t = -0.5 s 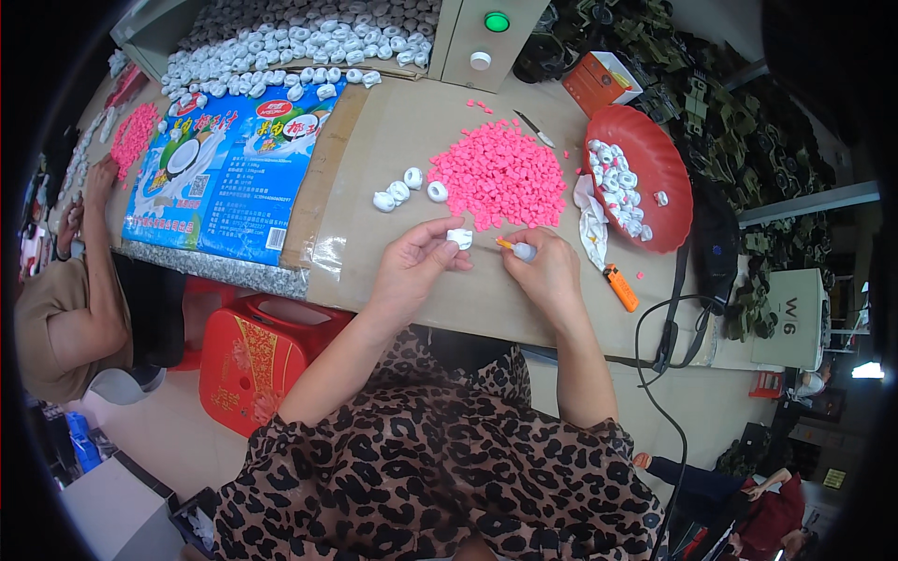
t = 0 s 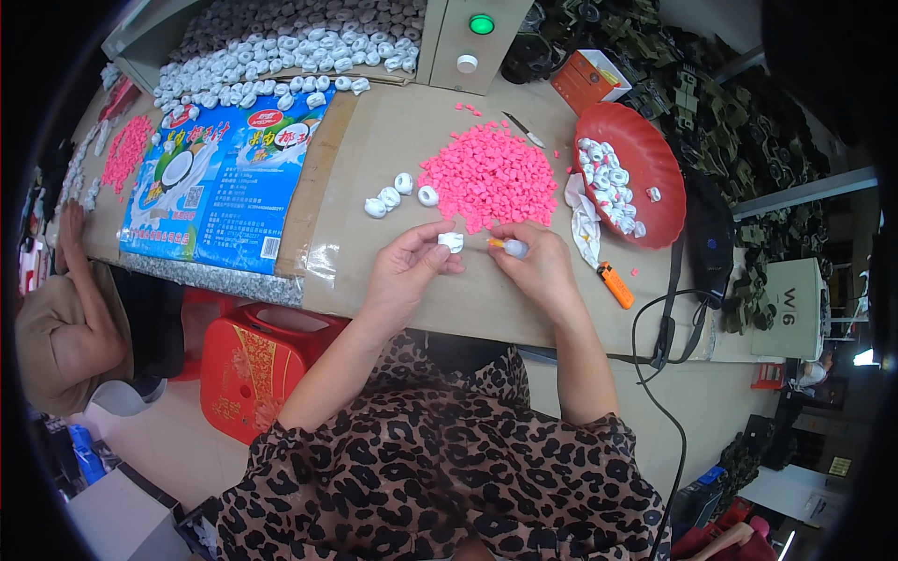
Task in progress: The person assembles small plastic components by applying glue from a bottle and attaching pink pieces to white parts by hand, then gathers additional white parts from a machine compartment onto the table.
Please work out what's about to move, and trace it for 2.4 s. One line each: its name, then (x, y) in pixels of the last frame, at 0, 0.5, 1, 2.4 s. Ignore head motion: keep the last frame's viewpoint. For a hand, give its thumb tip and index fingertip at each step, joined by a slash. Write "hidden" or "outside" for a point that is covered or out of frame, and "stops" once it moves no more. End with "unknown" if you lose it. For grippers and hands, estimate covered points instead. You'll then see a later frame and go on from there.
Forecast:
small glue bottle with orange nozzle: (512, 248) (586, 175) outside (601, 202)
right hand: (501, 251)/(503, 236) (558, 173)/(562, 170) outside (572, 188)/(572, 187)

